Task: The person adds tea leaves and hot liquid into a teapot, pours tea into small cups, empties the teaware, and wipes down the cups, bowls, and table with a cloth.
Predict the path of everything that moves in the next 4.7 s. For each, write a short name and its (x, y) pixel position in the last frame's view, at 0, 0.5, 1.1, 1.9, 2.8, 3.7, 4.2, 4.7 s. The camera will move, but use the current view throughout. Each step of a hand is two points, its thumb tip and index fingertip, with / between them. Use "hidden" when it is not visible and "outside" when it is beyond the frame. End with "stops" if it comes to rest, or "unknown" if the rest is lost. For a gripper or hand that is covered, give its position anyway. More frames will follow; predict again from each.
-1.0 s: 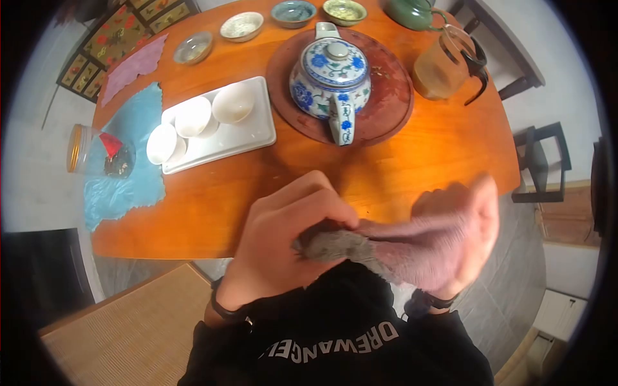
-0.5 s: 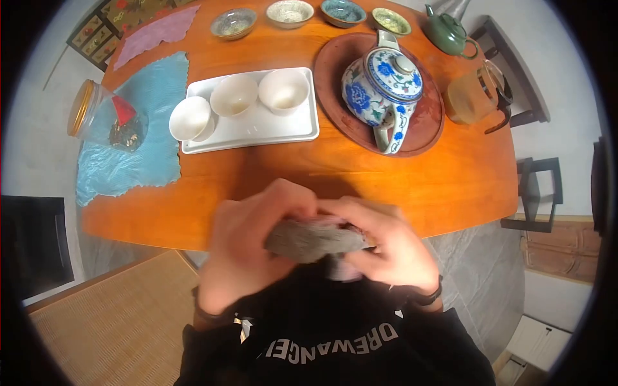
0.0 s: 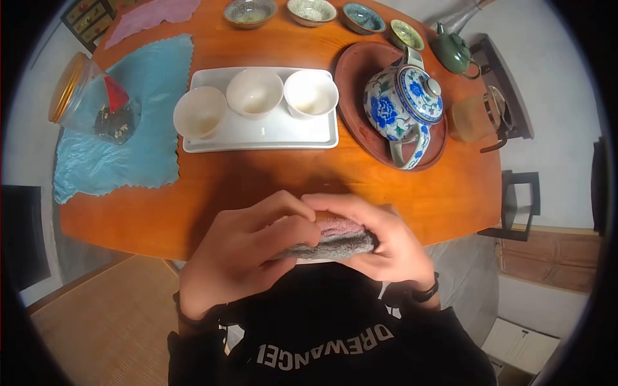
gray and pink cloth: (328, 241) (302, 242) (369, 180) (369, 150) (312, 124) (281, 40) (267, 5) outside
left hand: (295, 262)/(315, 242) (300, 248)/(287, 224) (271, 214)/(268, 208) (296, 222)/(301, 214) (294, 221)/(299, 215) (294, 223)/(297, 221) (292, 225)/(298, 221) (294, 222)/(303, 215)
right hand: (339, 257)/(309, 192) (320, 302)/(294, 175) (399, 187)/(392, 159) (327, 96)/(318, 97) (269, 90)/(269, 89) (203, 123)/(203, 119) outside outside

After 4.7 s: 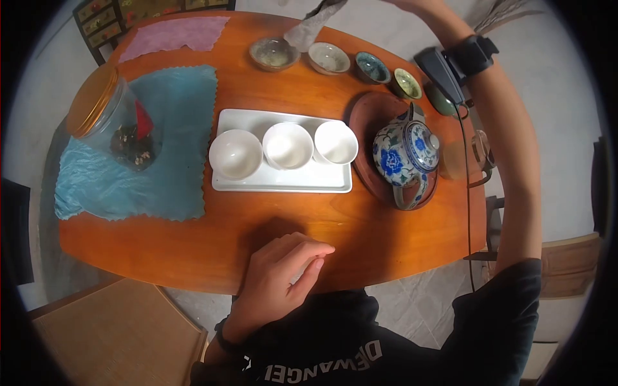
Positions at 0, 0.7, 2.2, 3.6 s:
gray and pink cloth: (312, 27) (313, 37) (413, 66) (481, 210)
blue and white floral teapot: (406, 154) (406, 154) (406, 154) (387, 224)
left hand: (318, 257)/(327, 252) (318, 256)/(327, 250) (387, 254)/(396, 230) (404, 319)/(383, 281)
right hand: outside (342, 42)/(335, 24) (429, 67)/(426, 56) (471, 218)/(472, 213)

